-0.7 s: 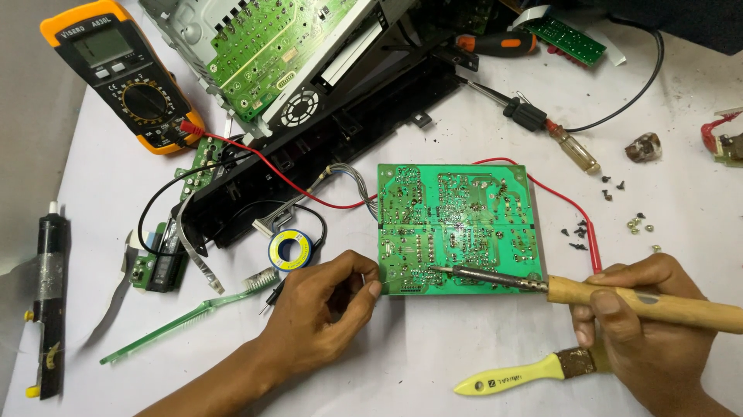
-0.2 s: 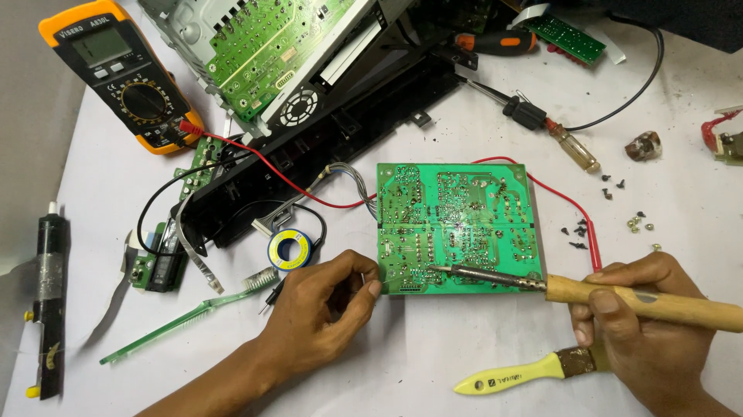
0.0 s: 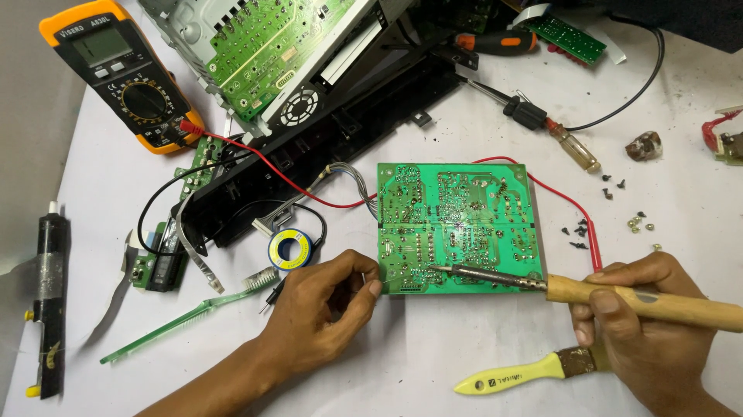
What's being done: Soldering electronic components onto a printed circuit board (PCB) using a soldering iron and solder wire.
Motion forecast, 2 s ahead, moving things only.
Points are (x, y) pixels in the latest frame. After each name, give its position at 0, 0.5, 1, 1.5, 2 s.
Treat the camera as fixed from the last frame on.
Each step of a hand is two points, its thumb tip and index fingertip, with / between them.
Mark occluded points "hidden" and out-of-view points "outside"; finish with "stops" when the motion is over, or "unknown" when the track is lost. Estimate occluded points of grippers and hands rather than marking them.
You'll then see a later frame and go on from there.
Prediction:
wooden-handled soldering iron: (580, 292) (580, 292) (600, 288) (610, 278) (618, 268)
thin solder wire: (378, 281) (378, 280) (380, 280) (392, 289) (395, 301)
left hand: (377, 285)/(374, 291) (375, 284)/(373, 290) (374, 285)/(371, 291) (375, 290)/(371, 294) (375, 306)/(377, 308)
right hand: (600, 291)/(605, 286) (599, 289)/(605, 284) (623, 280)/(629, 280) (643, 272)/(638, 272) (653, 260)/(649, 259)

